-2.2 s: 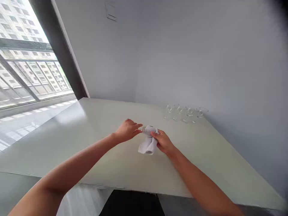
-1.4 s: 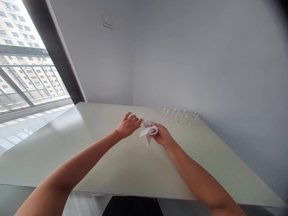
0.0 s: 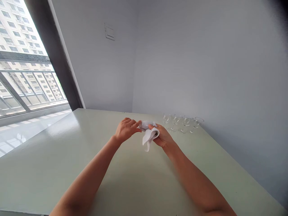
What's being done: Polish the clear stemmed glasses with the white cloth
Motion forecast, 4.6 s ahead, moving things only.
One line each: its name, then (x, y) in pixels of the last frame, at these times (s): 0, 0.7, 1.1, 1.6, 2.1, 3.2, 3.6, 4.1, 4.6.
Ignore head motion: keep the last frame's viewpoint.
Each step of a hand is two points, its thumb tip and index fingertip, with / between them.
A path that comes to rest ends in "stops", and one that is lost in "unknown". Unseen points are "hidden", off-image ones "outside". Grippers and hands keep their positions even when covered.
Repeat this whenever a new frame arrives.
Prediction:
white cloth: (150, 134) (166, 134) (169, 112) (156, 125) (149, 124) (142, 137) (140, 131) (143, 123) (146, 123)
clear stemmed glass: (145, 125) (147, 133) (145, 121) (154, 132) (147, 123) (140, 124) (139, 123) (131, 117) (133, 117)
left hand: (141, 130)/(141, 123) (143, 140)/(147, 138) (142, 125)/(146, 128) (151, 136)/(148, 141) (146, 128)/(143, 128) (146, 128)/(146, 125) (145, 126)/(143, 123) (138, 122)/(134, 120) (141, 123)/(138, 122)
right hand: (149, 125)/(148, 127) (169, 134)/(162, 134) (169, 115)/(167, 109) (159, 120)/(157, 126) (152, 124)/(150, 124) (146, 128)/(142, 132) (143, 130)/(142, 131) (143, 133)/(139, 130) (146, 133)/(143, 130)

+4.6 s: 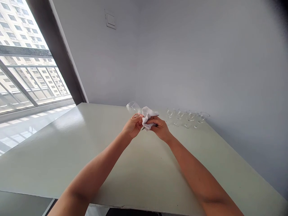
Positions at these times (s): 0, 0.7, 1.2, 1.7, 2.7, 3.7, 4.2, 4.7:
white cloth: (148, 117) (147, 126) (150, 139) (152, 144) (157, 145) (157, 146) (158, 142) (148, 149)
clear stemmed glass: (135, 111) (134, 113) (145, 124) (139, 117) (157, 115) (160, 116) stops
left hand: (143, 117)/(141, 117) (143, 117)/(142, 116) (150, 127)/(148, 125) (143, 123)/(140, 121) (152, 137)/(151, 134) (148, 138)/(148, 131) (149, 132)/(150, 128) (143, 136)/(144, 130)
right hand: (148, 127)/(146, 125) (150, 119)/(147, 120) (155, 129)/(153, 130) (154, 141)/(153, 139) (154, 121)/(154, 124) (162, 124)/(162, 127) (169, 147)/(165, 143) (158, 162)/(152, 159)

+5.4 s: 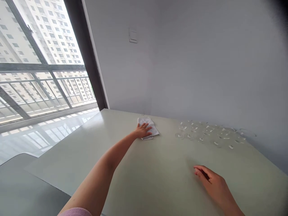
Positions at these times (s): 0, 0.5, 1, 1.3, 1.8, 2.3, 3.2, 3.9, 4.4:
white cloth: (148, 128) (92, 129) (76, 148) (119, 159) (85, 160) (127, 173) (216, 171) outside outside
left hand: (152, 133)/(151, 127) (99, 129)/(96, 126) (85, 149)/(81, 143) (124, 165)/(124, 153) (94, 162)/(91, 153) (132, 180)/(131, 164) (154, 187)/(157, 178) (157, 188)/(159, 183) (155, 162)/(154, 157)
right hand: (196, 170)/(194, 170) (190, 174)/(187, 174) (187, 176)/(184, 176) (188, 176)/(184, 176) (190, 175)/(186, 176) (192, 173)/(187, 173) (201, 168)/(198, 157) outside (198, 179)/(187, 171)

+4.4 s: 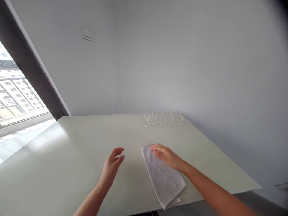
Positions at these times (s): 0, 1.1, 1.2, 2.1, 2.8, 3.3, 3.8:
white cloth: (163, 175) (147, 160) stops
clear stemmed glass: (147, 119) (105, 120) (93, 123) (81, 122) stops
clear stemmed glass: (155, 119) (152, 120) (152, 120) (141, 121) (75, 134) (72, 130) (74, 128)
left hand: (123, 155)/(123, 150) (111, 124)/(110, 124) (99, 125)/(98, 125) (114, 133)/(114, 129) (87, 132)/(87, 133) (82, 131)/(81, 132) unknown
right hand: (155, 154)/(150, 152) (148, 124)/(149, 124) (148, 124)/(149, 124) (141, 125)/(140, 124) (142, 139)/(140, 136) (159, 138)/(157, 135) (160, 124)/(161, 121)

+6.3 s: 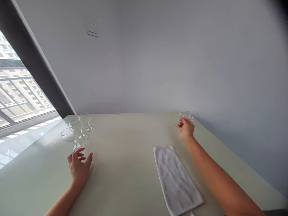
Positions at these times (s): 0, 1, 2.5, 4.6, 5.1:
white cloth: (176, 180) (176, 180) (176, 180) (125, 156) (166, 120)
clear stemmed glass: hidden (144, 125) (63, 149) stops
clear stemmed glass: (193, 117) (193, 117) (153, 128) (48, 172) (48, 172)
left hand: (90, 153)/(82, 148) (149, 133)/(149, 131) (69, 158)/(65, 153) (101, 185)/(96, 177) unknown

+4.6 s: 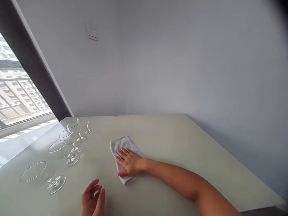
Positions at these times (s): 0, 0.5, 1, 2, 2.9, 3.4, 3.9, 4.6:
white cloth: (126, 158) (165, 122) (191, 134) (229, 175) (118, 195) (121, 182) (141, 140) (152, 141)
clear stemmed glass: (84, 124) (84, 124) (84, 124) (84, 124) (84, 124) (104, 123) (127, 122) (138, 130)
right hand: (119, 176)/(117, 156) (158, 124)/(160, 120) (179, 134)/(183, 130) (213, 175)/(211, 163) (111, 208)/(105, 193) (116, 195)/(117, 192) (152, 130)/(151, 131) (151, 127)/(149, 129)

